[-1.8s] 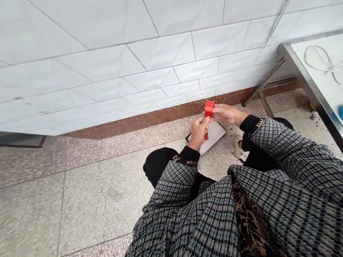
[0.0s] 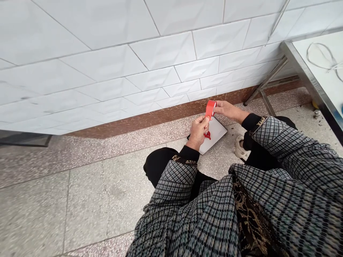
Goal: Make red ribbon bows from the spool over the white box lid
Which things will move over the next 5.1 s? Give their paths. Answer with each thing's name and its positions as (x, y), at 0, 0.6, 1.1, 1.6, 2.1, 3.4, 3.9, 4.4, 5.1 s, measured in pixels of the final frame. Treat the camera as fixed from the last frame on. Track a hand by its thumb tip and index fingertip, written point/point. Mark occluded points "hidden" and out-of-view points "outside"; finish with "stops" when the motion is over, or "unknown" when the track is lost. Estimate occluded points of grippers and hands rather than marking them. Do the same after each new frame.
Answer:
left hand: (211, 113)/(210, 121) (213, 114)/(211, 122) (213, 115)/(211, 122) (214, 118)/(209, 112) (214, 119)/(209, 115) (212, 114)/(208, 123) stops
right hand: (210, 111)/(210, 112) (210, 113)/(210, 113) (210, 112)/(210, 112) (206, 114)/(209, 113) (211, 116)/(208, 111) (219, 109)/(213, 103) (214, 111)/(211, 108) (213, 113)/(210, 110) (212, 116)/(210, 112)

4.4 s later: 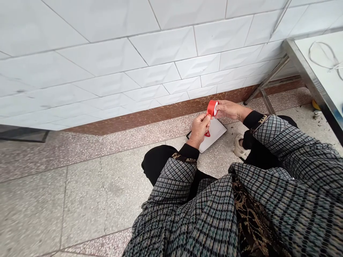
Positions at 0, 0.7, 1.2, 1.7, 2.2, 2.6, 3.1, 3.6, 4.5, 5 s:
red ribbon spool: (213, 108) (212, 108) (212, 110) (213, 113) (214, 110) (216, 114) (218, 121) (219, 113) (218, 108) (218, 108)
left hand: (213, 111)/(211, 120) (214, 112)/(211, 120) (215, 113)/(209, 110) (216, 118)/(211, 113) (209, 110)/(205, 118) (207, 109)/(202, 120) (207, 108)/(201, 120) (208, 111)/(201, 122) (215, 115)/(212, 122) (214, 115)/(211, 123)
right hand: (213, 111)/(210, 108) (212, 114)/(210, 110) (210, 114)/(209, 109) (212, 115)/(208, 109) (217, 111)/(211, 106) (218, 114)/(214, 111) (222, 122)/(220, 120) (221, 114)/(216, 111) (218, 110)/(215, 104) (218, 110)/(215, 104)

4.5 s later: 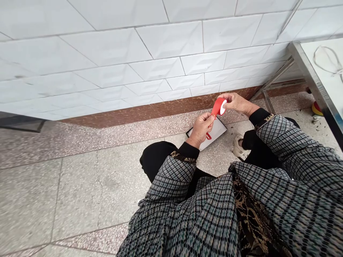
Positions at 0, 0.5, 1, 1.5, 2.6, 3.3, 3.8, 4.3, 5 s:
red ribbon spool: (221, 106) (221, 106) (217, 107) (207, 108) (208, 119) (213, 109) (212, 112) (211, 111) (208, 111)
left hand: (218, 113)/(214, 120) (217, 113)/(213, 121) (219, 114)/(212, 115) (207, 113)/(205, 109) (211, 122)/(207, 118) (209, 118)/(201, 125) (210, 118)/(205, 124) (211, 119)/(206, 125) (210, 116)/(203, 118)
right hand: (220, 108)/(218, 103) (220, 109)/(218, 102) (217, 110)/(216, 105) (206, 110)/(206, 105) (209, 117)/(202, 118) (215, 110)/(209, 104) unknown

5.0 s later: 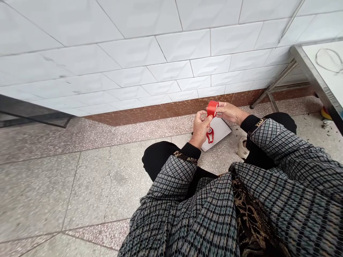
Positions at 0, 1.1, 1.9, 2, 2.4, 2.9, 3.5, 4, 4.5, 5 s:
red ribbon spool: (213, 109) (215, 114) (215, 113) (215, 113) (215, 111) (215, 112) (215, 109) (213, 111) (214, 118) (216, 110)
left hand: (215, 113)/(208, 115) (213, 117)/(210, 118) (212, 114)/(205, 120) (212, 113)/(205, 121) (216, 116)/(212, 122) (217, 115)/(214, 122) (217, 116)/(214, 122) (217, 116)/(212, 112) (218, 123)/(213, 120) (215, 117)/(211, 122)
right hand: (211, 111)/(211, 107) (218, 116)/(211, 112) (217, 115)/(211, 111) (217, 115)/(211, 111) (215, 115)/(212, 110) (215, 116)/(213, 112) (214, 112)/(213, 109) (211, 114)/(211, 113) (215, 120)/(208, 115) (218, 113)/(213, 107)

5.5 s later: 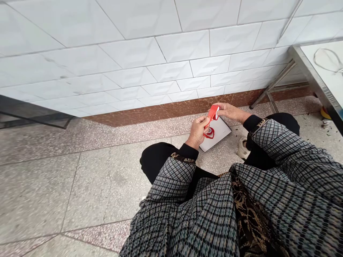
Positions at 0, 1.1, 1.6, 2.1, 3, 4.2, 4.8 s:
red ribbon spool: (214, 112) (215, 110) (214, 112) (213, 113) (217, 118) (221, 127) (222, 115)
left hand: (213, 114)/(209, 123) (216, 115)/(214, 123) (217, 116)/(212, 123) (217, 118)/(213, 113) (220, 123)/(216, 118) (211, 113)/(202, 124) (219, 121)/(213, 128)
right hand: (214, 115)/(210, 110) (215, 113)/(213, 111) (212, 115)/(211, 113) (211, 116)/(212, 114) (217, 120)/(214, 116) (224, 128)/(222, 127) (223, 117)/(219, 115)

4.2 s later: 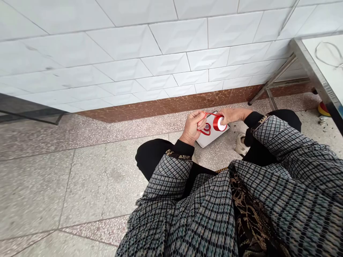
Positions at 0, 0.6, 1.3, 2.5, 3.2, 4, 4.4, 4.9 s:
red ribbon spool: (220, 123) (221, 111) (218, 108) (210, 104) (220, 97) (218, 94) (217, 94) (215, 94)
left hand: (209, 108)/(200, 120) (218, 117)/(211, 124) (222, 115)/(219, 121) (213, 105)/(208, 107) (214, 99)/(208, 108) (216, 98)/(213, 107) (216, 99)/(212, 96) (214, 97)/(213, 98)
right hand: (222, 124)/(220, 124) (221, 114)/(218, 111) (218, 111)/(219, 105) (212, 107)/(204, 97) (222, 102)/(217, 96) (219, 97)/(217, 92) (216, 96)/(216, 91) (215, 96)/(212, 90)

